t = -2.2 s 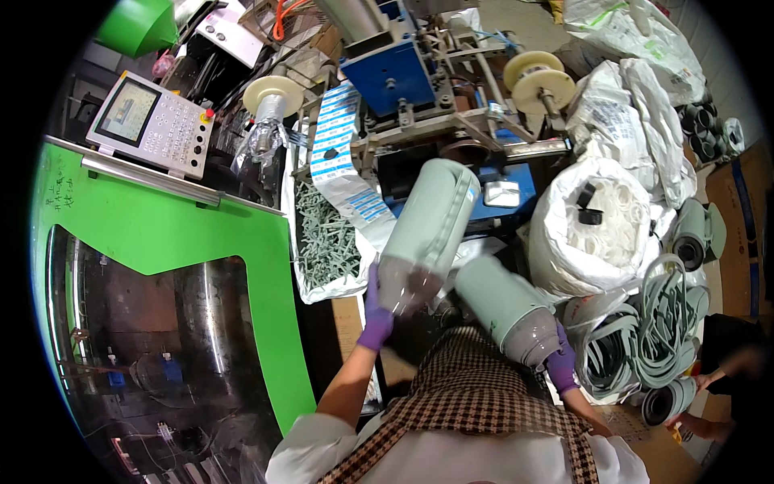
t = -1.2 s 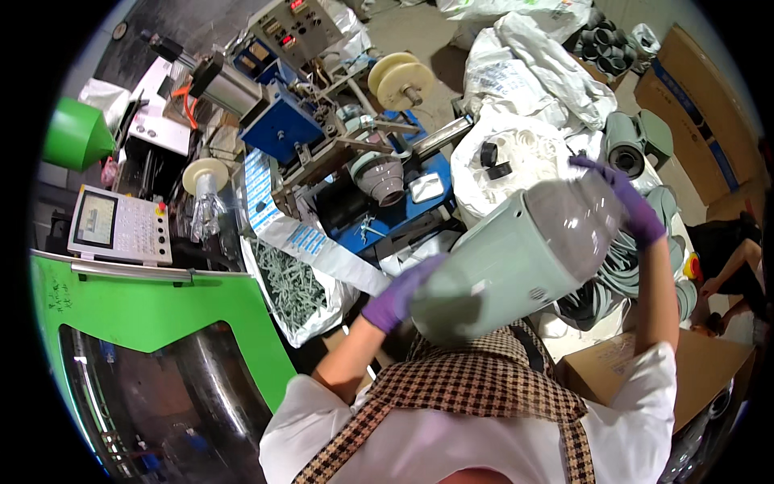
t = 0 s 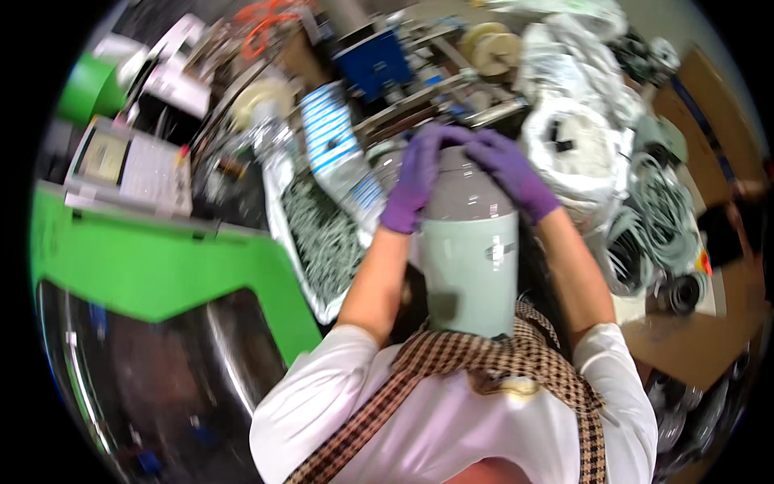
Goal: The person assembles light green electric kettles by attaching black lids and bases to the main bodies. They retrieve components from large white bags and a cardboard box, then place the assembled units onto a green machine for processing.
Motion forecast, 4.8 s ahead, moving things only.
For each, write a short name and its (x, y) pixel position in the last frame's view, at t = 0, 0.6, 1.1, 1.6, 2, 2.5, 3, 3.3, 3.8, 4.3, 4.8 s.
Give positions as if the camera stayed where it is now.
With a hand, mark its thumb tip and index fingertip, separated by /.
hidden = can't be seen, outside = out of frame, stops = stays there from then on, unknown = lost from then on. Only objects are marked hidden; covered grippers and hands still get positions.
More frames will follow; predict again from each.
light green kettle with gray top: (469, 244) (527, 213) (557, 235) (575, 221) (597, 238) (567, 244) (552, 281) (558, 312) (613, 392) (599, 382) (594, 319)
light green U-shaped carry handle: hidden (660, 160) (631, 147) (675, 157) (664, 114) (633, 105) (621, 149) (657, 195) (568, 452) (518, 416) (589, 356)
left hand: (445, 143)/(457, 139) (532, 98)/(539, 114) (559, 130)/(561, 139) (585, 118)/(588, 122) (620, 129)/(621, 129) (593, 128)/(594, 137) (564, 178)/(593, 199) (624, 224)/(639, 222) (582, 388)/(609, 384) (679, 355)/(677, 347) (637, 252)/(646, 252)
right hand: (472, 155)/(467, 150) (638, 189)/(640, 187) (646, 178)/(644, 175) (677, 191)/(674, 172) (683, 178)/(677, 151) (665, 172)/(664, 132) (623, 236)/(646, 201) (630, 274)/(631, 263) (577, 475)/(602, 447) (560, 454)/(587, 442) outside

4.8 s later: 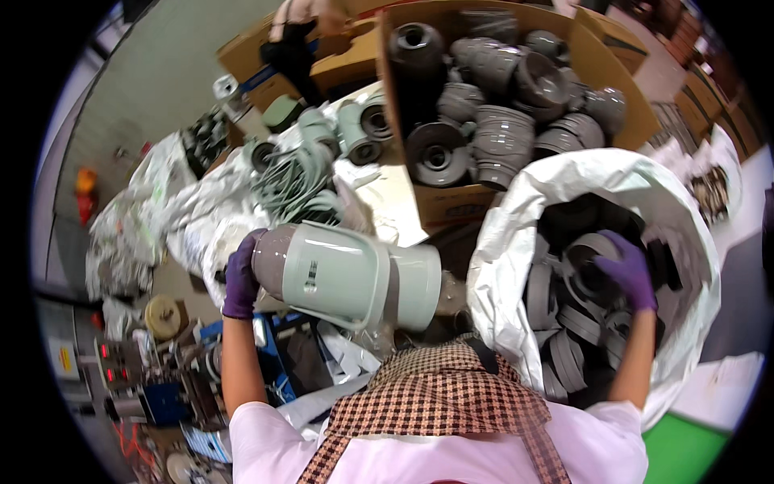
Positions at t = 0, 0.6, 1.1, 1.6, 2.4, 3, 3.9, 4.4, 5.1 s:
light green kettle with gray top: (345, 276) (284, 304) (247, 289) (324, 78) (307, 124) stops
light green U-shaped carry handle: (380, 281) (262, 317) (280, 244) (341, 88) hidden hidden hidden hidden hidden
dark gray round kettle base: (595, 266) (294, 254) (341, 164) (362, 130) hidden hidden hidden hidden hidden
green sliding machine door with window: (683, 454) (683, 454) (683, 454) (683, 454) (683, 454) outside outside hidden outside
left hand: (263, 251)/(268, 237) (253, 370)/(234, 361) (153, 328)/(153, 306) (282, 249)/(280, 238) outside outside outside unknown
right hand: (600, 261)/(607, 231) (314, 296)/(309, 248) (317, 222)/(314, 219) (356, 93)/(354, 93) (234, 219)/(209, 193) unknown

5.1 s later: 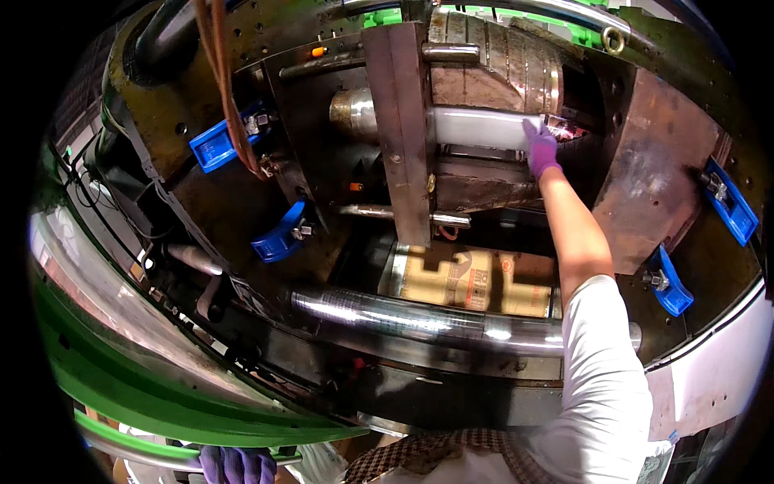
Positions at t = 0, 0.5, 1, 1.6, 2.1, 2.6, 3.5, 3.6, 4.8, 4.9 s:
light green kettle body: (486, 129) (538, 224) outside outside outside hidden outside outside outside outside
green sliding machine door with window: (157, 375) (142, 371) outside (701, 430) hidden hidden hidden hidden hidden hidden
light green branched plastic sprue: (560, 128) (597, 261) outside outside outside hidden hidden hidden hidden hidden
left hand: (191, 467)/outside outside outside unknown
right hand: (526, 118)/(538, 116) (546, 294)/(556, 290) outside outside outside unknown

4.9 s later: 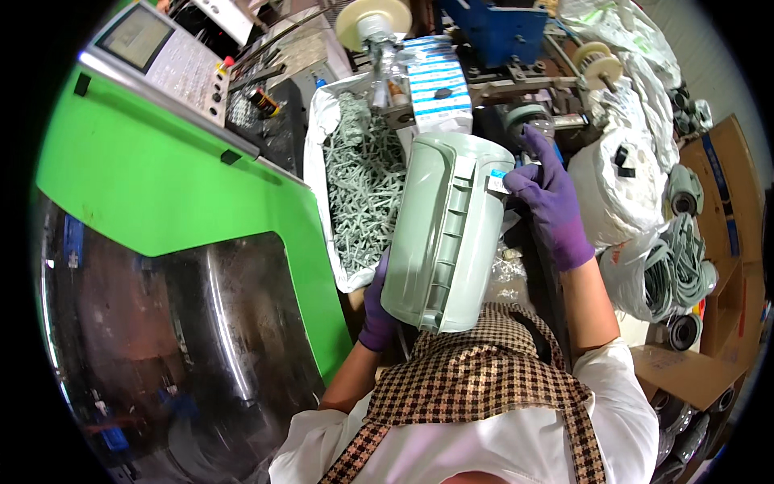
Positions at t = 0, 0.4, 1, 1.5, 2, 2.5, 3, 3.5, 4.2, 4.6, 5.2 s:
light green kettle with gray top: (531, 123) (531, 123) (531, 123) (531, 123) (531, 123) (531, 123) (531, 123) (531, 123) (531, 123) (531, 123) (539, 193)
light green kettle body: (445, 232) (519, 261) (634, 377) (630, 364) (639, 322) (580, 310) (621, 285) (629, 304) (593, 297) (487, 283) (478, 246)
glossy gray domed kettle top: hidden hidden (676, 416) (682, 415) (652, 336) (625, 255) (653, 196) (652, 235) (583, 212) (405, 238) (468, 327)
small blue and white sticker: (497, 181) (566, 237) hidden hidden hidden hidden hidden hidden hidden (555, 306) (491, 199)
left hand: (381, 268)/(397, 251) (472, 285)/(466, 254) (658, 392)/(673, 386) (652, 434)/(668, 433) (659, 295)/(660, 303) (594, 272)/(614, 235) (687, 145)/(665, 130) (675, 187)/(655, 172) (590, 156)/(583, 148) (384, 238)/(398, 232) (476, 336)/(464, 312)
right hand: (508, 181)/(525, 134) (583, 258)/(626, 225) (625, 394)/(636, 373) (619, 383)/(622, 380) (642, 338)/(669, 332) (620, 223)/(616, 198) (682, 218)/(659, 202) (669, 234)/(652, 220) (596, 164)/(562, 171) (514, 171)/(501, 170) (568, 237)/(562, 224)

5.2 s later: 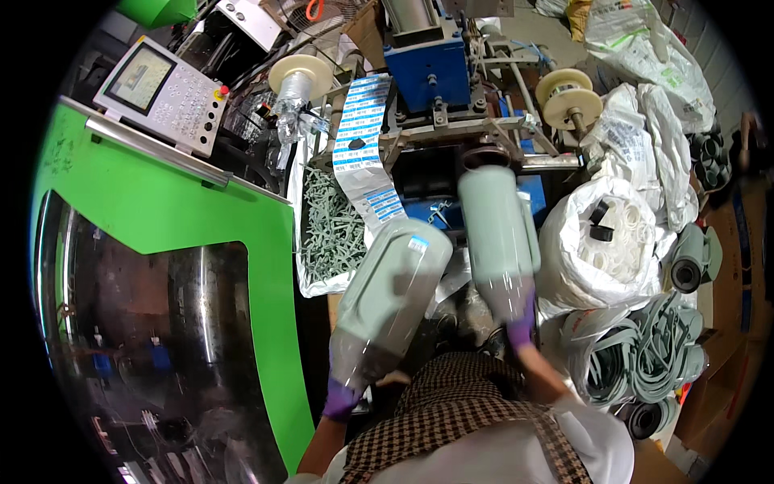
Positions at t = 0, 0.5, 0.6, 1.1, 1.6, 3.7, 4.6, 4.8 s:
light green kettle with gray top: (498, 240) (513, 348) (518, 346) (584, 343) (590, 351) (584, 339) (541, 344) (506, 334)
light green kettle body: (393, 288) (485, 189) (487, 175) stops
light green U-shaped carry handle: hidden hidden hidden hidden hidden (689, 233) (667, 241) (624, 222)
glossy gray domed kettle top: (360, 357) (478, 227) (483, 199) (488, 191) stops
left hand: (368, 367)/(363, 343) (469, 242)/(477, 217) (474, 218)/(485, 192) (548, 288)/(559, 285) (536, 334)/(552, 312) (662, 239)/(661, 253) (612, 254)/(641, 239) (537, 242)/(592, 232)
right hand: (523, 292)/(522, 275) (559, 378)/(561, 356) (567, 380)/(568, 357) (670, 327)/(662, 313) (671, 287)/(674, 262) (708, 230)/(692, 231) (681, 295)/(661, 287) (627, 287)/(625, 280)

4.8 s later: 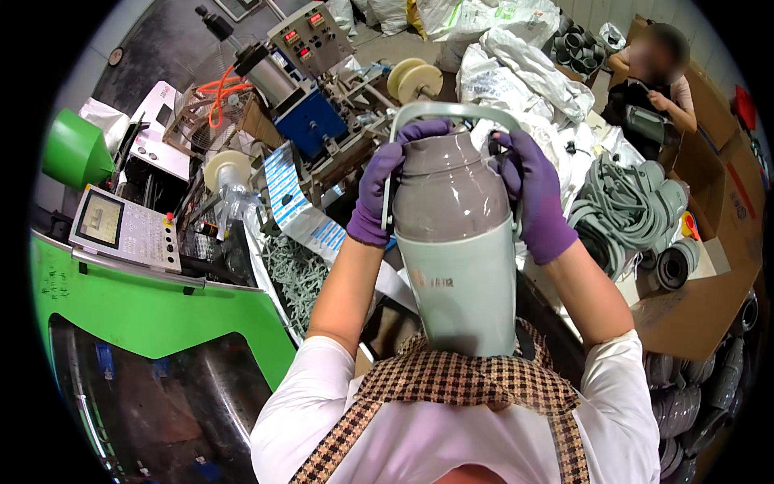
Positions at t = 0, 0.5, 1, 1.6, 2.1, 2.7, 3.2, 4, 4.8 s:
light green kettle with gray top: (457, 252) (420, 297) (417, 383) (538, 373) (512, 287) (457, 256) (504, 243) (523, 222) (445, 237)
light green U-shaped carry handle: (452, 109) (436, 142) (421, 325) (510, 412) (513, 296) (448, 256) (489, 251) (552, 233) (455, 233)
dark gray round kettle base: hidden hidden hidden (576, 483) (613, 476) (563, 277) (602, 281) (628, 214) (533, 168)
left hand: (391, 148)/(439, 130) (386, 228)/(404, 220) (370, 260)/(412, 227) (611, 309)/(614, 313) (440, 228)/(448, 209) (341, 225)/(358, 220) (375, 193)/(399, 185) (406, 221)/(422, 198) (319, 317)/(329, 297)
right hand: (506, 149)/(501, 146) (510, 216)/(495, 184) (443, 388)/(441, 359) outside outside/(652, 479) (558, 323)/(571, 276) (656, 235)/(645, 211) (637, 231)/(618, 220) (564, 209)/(544, 181)

